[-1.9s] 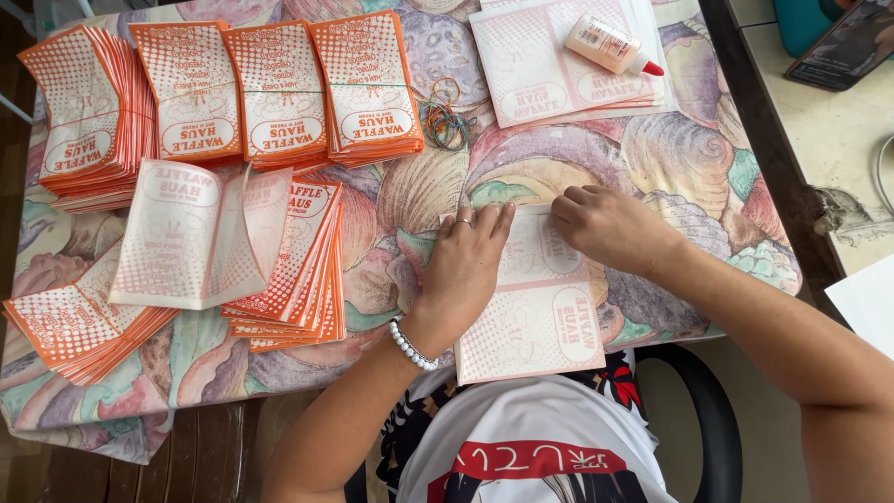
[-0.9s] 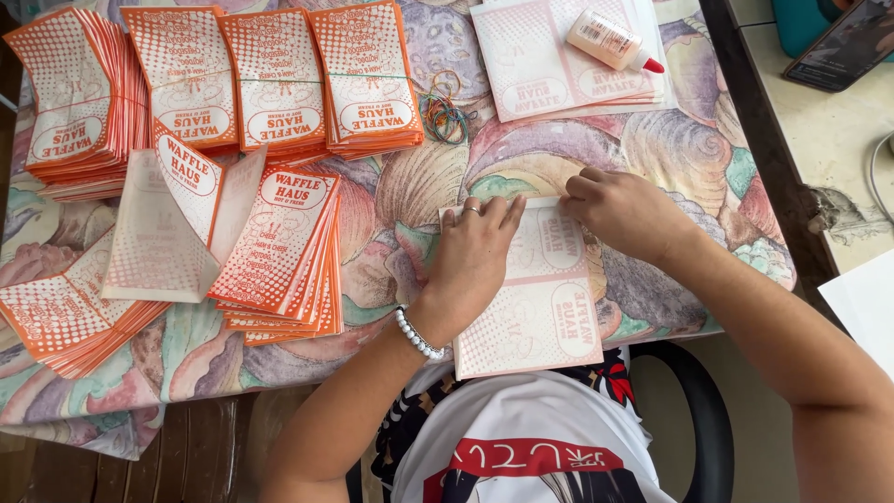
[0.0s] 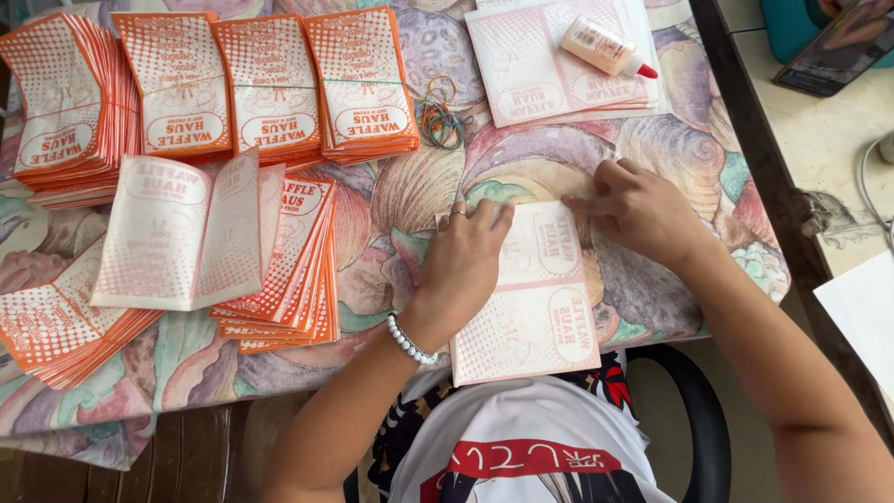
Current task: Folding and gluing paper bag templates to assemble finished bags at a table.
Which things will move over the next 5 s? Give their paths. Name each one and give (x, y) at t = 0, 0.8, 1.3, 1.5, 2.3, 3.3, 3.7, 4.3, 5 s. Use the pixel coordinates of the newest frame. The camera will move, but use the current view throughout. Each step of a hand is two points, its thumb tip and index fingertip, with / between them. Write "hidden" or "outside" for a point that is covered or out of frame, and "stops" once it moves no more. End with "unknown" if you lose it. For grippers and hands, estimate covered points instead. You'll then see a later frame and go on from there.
orange and white printed paper bag template: (521, 292) (522, 213) (522, 159) (528, 166) (507, 203) (504, 205) (498, 244) (498, 273) (501, 277)
left hand: (485, 238)/(507, 210) (471, 141)/(449, 119) (454, 177)/(463, 167) (453, 183)/(460, 171) (431, 192)/(435, 165) (441, 207)/(426, 192) (487, 258)/(490, 243) (465, 272)/(458, 251) (440, 288)/(419, 290)
right hand: (598, 209)/(571, 205) (535, 198)/(541, 150) (544, 156)/(561, 125) (554, 158)/(566, 128) (487, 228)/(475, 222) (481, 257)/(471, 250) (508, 247)/(507, 233) (510, 249)/(513, 245) (525, 240)/(523, 239)

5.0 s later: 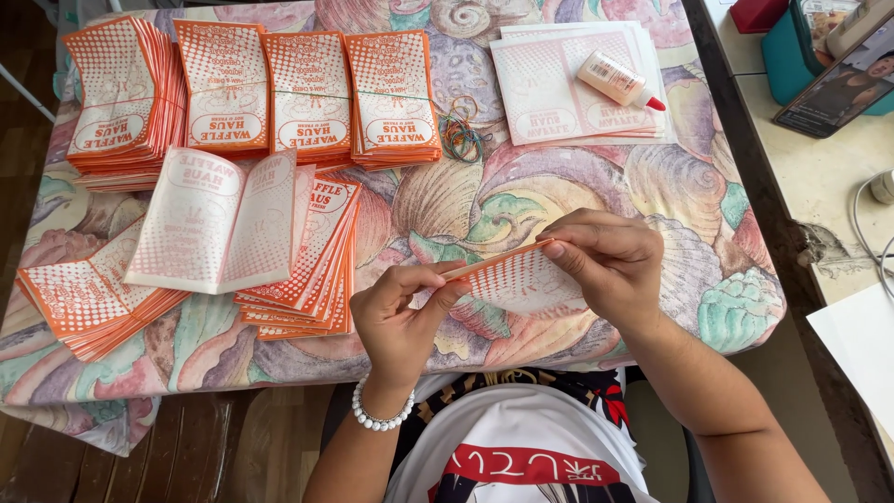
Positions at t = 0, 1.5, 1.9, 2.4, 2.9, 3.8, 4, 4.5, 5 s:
orange and white printed paper bag template: (520, 277) (536, 295) (529, 301) (551, 232) (542, 244) (541, 250) stops
left hand: (462, 284)/(442, 284) (463, 289)/(446, 292) (454, 284)/(425, 251) (448, 246)/(431, 220) (489, 284)/(487, 264) (490, 292)/(486, 268) (490, 294)/(486, 266) (487, 294)/(484, 266) (484, 295)/(497, 247)
right hand: (544, 244)/(542, 243) (523, 232)/(521, 235) (520, 231)/(518, 234) (555, 191)/(550, 192) (492, 298)/(492, 293) (536, 292)/(532, 291) (518, 264)/(501, 233) (586, 233)/(582, 212) (517, 270)/(512, 225)

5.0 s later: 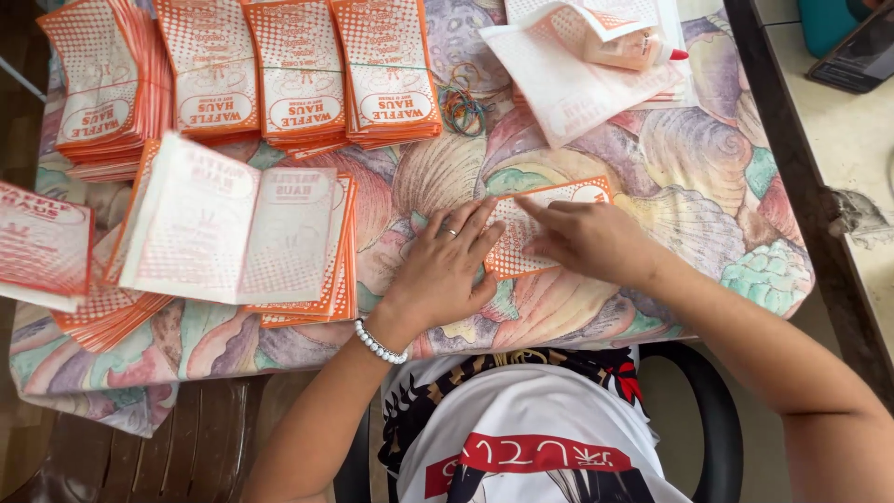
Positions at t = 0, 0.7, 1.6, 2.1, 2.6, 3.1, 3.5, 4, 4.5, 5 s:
orange and white printed paper bag template: (545, 226) (547, 232) (352, 236) (347, 271) hidden hidden hidden hidden hidden hidden
loose stack of folded orange paper bags: (307, 258) (307, 258) (318, 259) (323, 270) (344, 277) (347, 282) (332, 282) (321, 267) (323, 253) (338, 239)
left hand: (491, 277)/(503, 226) (188, 302)/(153, 323) (330, 311)/(309, 287) (334, 317)/(207, 263) (328, 320)/(248, 270) (339, 331)/(263, 257) (290, 295)/(203, 262) (337, 291)/(284, 261) (331, 302)/(268, 249) (332, 305)/(276, 251)
right hand: (525, 249)/(519, 202) (521, 221)/(516, 198) (343, 201)/(328, 214) (316, 266)/(279, 247) (337, 271)/(278, 244) (346, 276)/(277, 255) (341, 258)/(298, 237) (355, 264)/(308, 225) (347, 241)/(260, 227) (296, 279)/(293, 275)

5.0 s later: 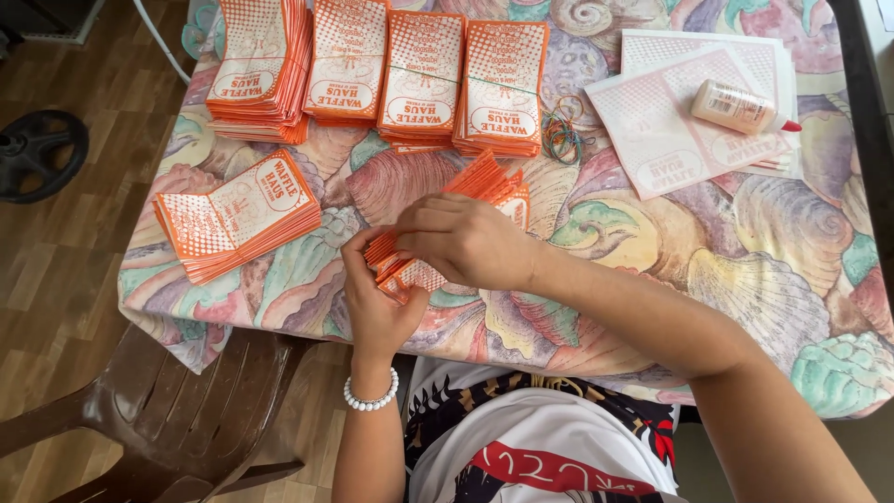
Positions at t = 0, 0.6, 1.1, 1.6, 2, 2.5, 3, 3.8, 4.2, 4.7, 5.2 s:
loose stack of folded orange paper bags: (447, 228) (437, 228) (437, 230) (436, 220) (417, 233) (394, 234) stops
left hand: (413, 289)/(378, 228) (414, 269)/(387, 237) (405, 262)/(378, 241) (409, 263)/(389, 239) (385, 266)/(344, 247) (393, 257)/(366, 211) (419, 272)/(377, 227) (415, 270)/(378, 227) (421, 274)/(380, 228) (420, 275)/(382, 233) (432, 288)/(377, 255)
right hand: (403, 255)/(395, 252) (430, 252)/(381, 223) (512, 199)/(488, 101) (494, 212)/(467, 148) (444, 167)/(424, 149) (384, 184)/(381, 168) (372, 179)/(367, 161) (417, 246)/(434, 247) (438, 219)/(434, 224) (371, 235)/(344, 204) (384, 233)/(356, 211)

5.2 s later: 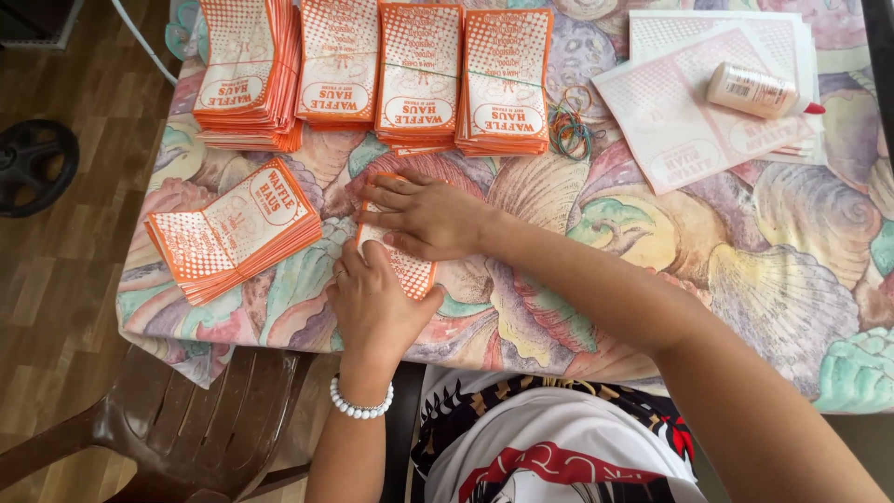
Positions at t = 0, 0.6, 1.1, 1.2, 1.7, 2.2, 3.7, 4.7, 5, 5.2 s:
loose stack of folded orange paper bags: (400, 235) (401, 221) (400, 220) (399, 214) stops
bunch of unfolded white printed bag sheets: (697, 108) (697, 108) (697, 108) (697, 108) (697, 108) (695, 96) (698, 75) (701, 77) (708, 80) (700, 79)
left hand: (440, 293)/(381, 262) (440, 279)/(382, 251) (439, 286)/(381, 251) (441, 282)/(379, 245) (445, 268)/(363, 181) (595, 182)/(603, 137) (668, 119)/(664, 94) (673, 99)/(665, 105) (683, 95)/(666, 96) (702, 48)/(658, 65)
right hand: (388, 240)/(358, 217) (417, 176)/(406, 138) (408, 190)/(411, 137) (408, 185)/(413, 133) (723, 170)/(647, 134) (697, 179)/(681, 164) (694, 78)/(723, 78) (736, 82)/(772, 47) (697, 108)/(737, 42) (712, 93)/(751, 45)

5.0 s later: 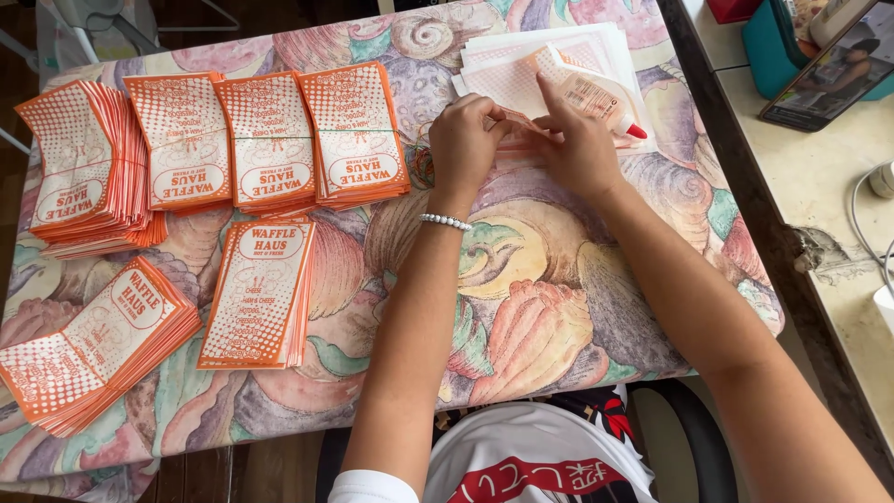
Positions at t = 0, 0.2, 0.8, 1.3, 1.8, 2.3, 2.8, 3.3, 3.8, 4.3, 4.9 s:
glue bottle with red cap: (598, 106) (598, 106) (574, 137) (577, 78) (589, 90) stops
bunch of unfolded white printed bag sheets: (538, 105) (528, 107) (519, 142) (502, 252) (495, 316) (443, 314) (452, 286) (490, 239) (467, 199) (468, 222) (479, 201)
left hand: (515, 124)/(498, 128) (500, 90)/(476, 106) (482, 125)/(476, 119) (461, 218)/(461, 199) (448, 275)/(438, 253) (431, 227)/(408, 242) (421, 234)/(413, 253) (422, 224)/(400, 213) (401, 168)/(391, 187) (411, 206)/(393, 223) (391, 213)/(377, 195)
right hand: (532, 132)/(541, 73) (540, 117)/(556, 72) (552, 157)/(555, 119) (551, 77)/(576, 39) (613, 174)/(502, 205) (477, 422)/(615, 238) (418, 417)/(500, 289) (552, 211)/(577, 199) (510, 175)/(550, 145) (521, 199)/(552, 176) (522, 204)/(554, 186)

